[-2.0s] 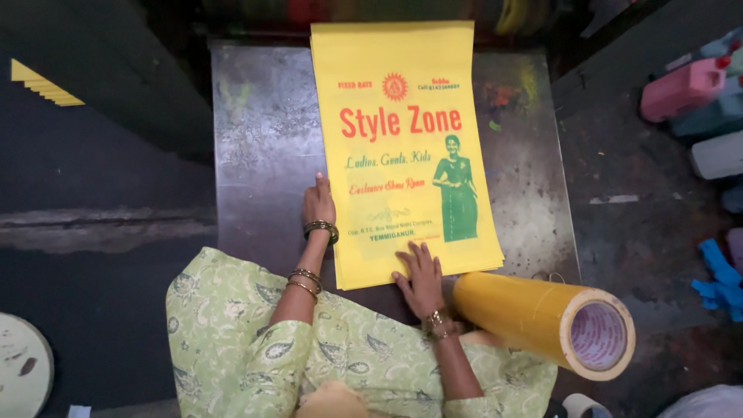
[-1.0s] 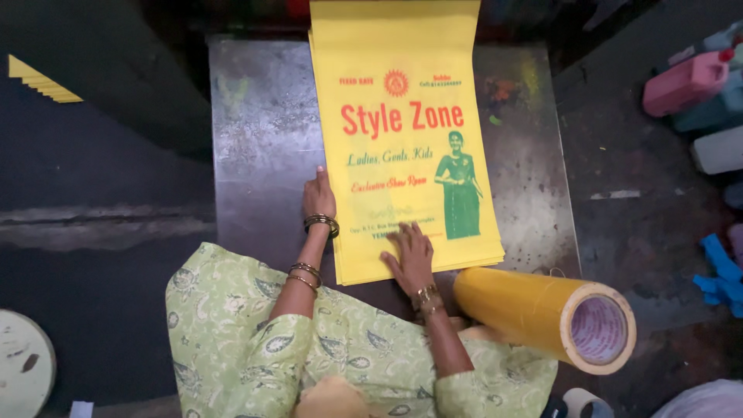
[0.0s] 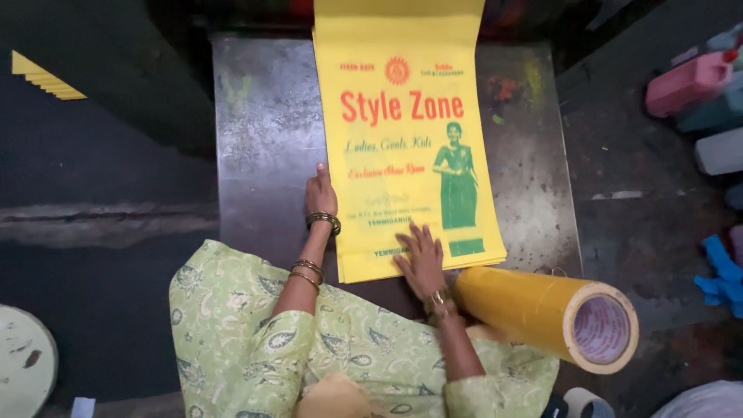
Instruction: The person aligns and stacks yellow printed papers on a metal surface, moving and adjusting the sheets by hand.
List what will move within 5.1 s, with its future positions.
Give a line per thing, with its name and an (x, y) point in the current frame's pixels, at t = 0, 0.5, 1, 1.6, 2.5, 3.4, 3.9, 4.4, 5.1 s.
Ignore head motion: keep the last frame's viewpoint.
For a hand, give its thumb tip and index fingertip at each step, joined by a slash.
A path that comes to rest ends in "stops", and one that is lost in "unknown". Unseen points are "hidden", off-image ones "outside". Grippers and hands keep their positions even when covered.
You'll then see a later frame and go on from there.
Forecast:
left hand: (319, 164)/(326, 184) (322, 163)/(328, 178) (321, 170)/(334, 182) (339, 215)/(329, 214) (349, 192)/(323, 193) (350, 213)/(342, 205) (340, 209)/(341, 216) (344, 210)/(338, 215) (340, 214)/(344, 212)
right hand: (395, 256)/(400, 234) (387, 237)/(401, 218) (377, 254)/(385, 226) (369, 222)/(385, 192) (375, 226)/(388, 198) (373, 242)/(384, 216) (373, 223)/(384, 195) (369, 254)/(381, 228) (372, 253)/(383, 226)

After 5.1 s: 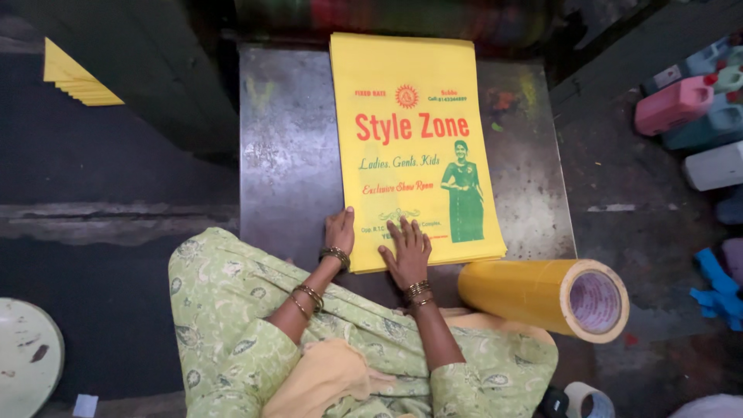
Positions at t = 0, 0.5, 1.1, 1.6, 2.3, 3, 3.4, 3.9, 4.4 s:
left hand: (350, 210)/(353, 211) (359, 206)/(358, 218) (342, 203)/(347, 209) (340, 208)/(334, 210) (339, 205)/(335, 195) (340, 206)/(337, 197) (337, 204)/(335, 197) (339, 206)/(337, 192) (339, 201)/(337, 189)
right hand: (380, 248)/(390, 222) (381, 238)/(390, 218) (388, 246)/(395, 226) (381, 240)/(391, 222) (370, 249)/(378, 237) (383, 235)/(394, 211) (382, 239)/(389, 234) (371, 244)/(392, 213) (373, 245)/(389, 231)

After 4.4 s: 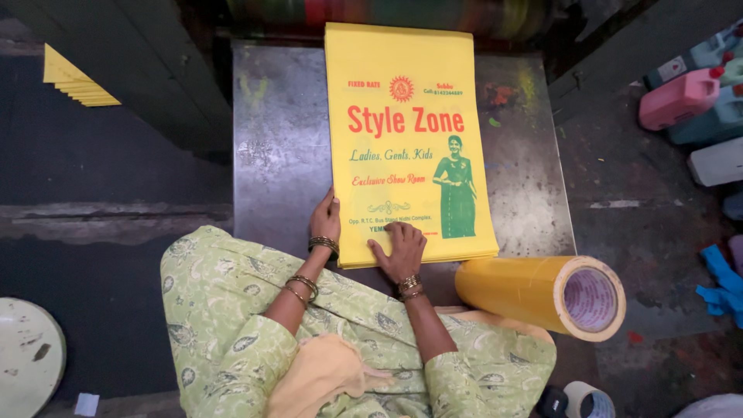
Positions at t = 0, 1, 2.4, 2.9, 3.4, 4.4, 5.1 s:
left hand: (336, 199)/(334, 187) (337, 200)/(332, 186) (340, 204)/(334, 191) (332, 199)/(331, 197) (335, 199)/(334, 197) (334, 196)/(336, 212) (343, 198)/(341, 210)
right hand: (370, 242)/(387, 229) (369, 244)/(381, 223) (383, 235)/(387, 225) stops

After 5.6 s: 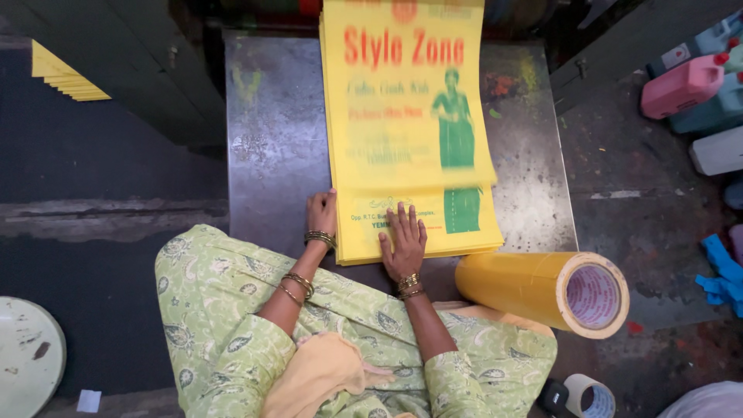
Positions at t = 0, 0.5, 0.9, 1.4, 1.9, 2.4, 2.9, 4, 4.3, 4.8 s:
left hand: (334, 191)/(330, 202) (340, 194)/(334, 202) (339, 191)/(334, 200) (332, 191)/(332, 208) (336, 192)/(340, 204) (336, 187)/(338, 207) (340, 189)/(345, 206) (340, 196)/(341, 198) (339, 197)/(347, 209) (345, 201)/(348, 204)

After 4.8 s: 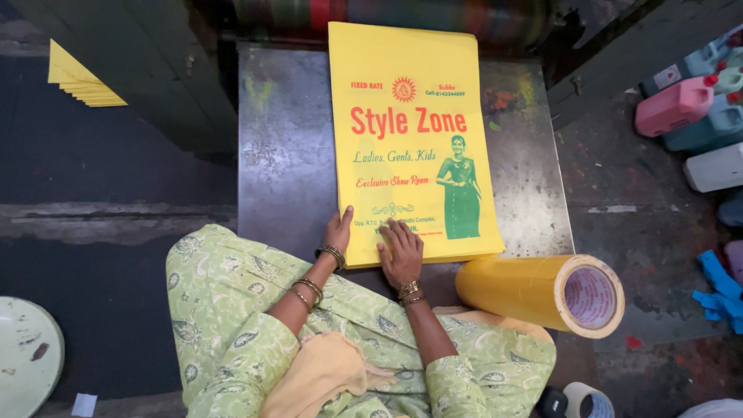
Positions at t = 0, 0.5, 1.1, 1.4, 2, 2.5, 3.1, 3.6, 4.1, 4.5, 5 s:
left hand: (350, 208)/(352, 211) (339, 200)/(343, 200) (342, 193)/(338, 179) (337, 195)/(333, 184) (344, 203)/(347, 215) (335, 196)/(343, 198) (335, 197)/(342, 202) (331, 195)/(338, 200) (336, 198)/(343, 201) (336, 198)/(346, 203) (330, 197)/(341, 203)
right hand: (379, 243)/(383, 226) (378, 243)/(388, 216) (378, 244)/(384, 230) (383, 240)/(390, 221) (382, 240)/(389, 222) (381, 239)/(391, 215) (378, 241)/(388, 220) (380, 239)/(393, 214) (375, 244)/(379, 222) (382, 238)/(392, 217) (380, 240)/(390, 234)

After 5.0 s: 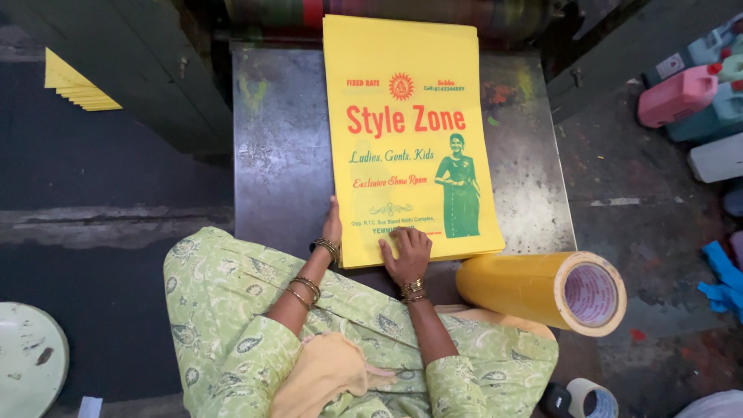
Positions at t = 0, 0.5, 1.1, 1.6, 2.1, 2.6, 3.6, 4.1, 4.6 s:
stack of yellow printed sheets: (409, 140) (409, 140) (409, 140) (409, 140) (409, 140) (409, 140) (409, 140) (414, 139) (265, 114)
left hand: (332, 197)/(343, 204) (337, 198)/(343, 204) (334, 199)/(340, 206) (334, 197)/(343, 202) (334, 199)/(348, 202) (334, 200)/(354, 202) (327, 198)/(359, 199) (394, 171)/(378, 150) (213, 176)/(212, 162)
right hand: (382, 240)/(392, 234) (378, 241)/(391, 218) (377, 241)/(389, 221) (381, 241)/(394, 218) (377, 246)/(389, 228) (381, 243)/(395, 219) (386, 241)/(400, 217) (380, 278)/(399, 266) (389, 230)/(407, 205)

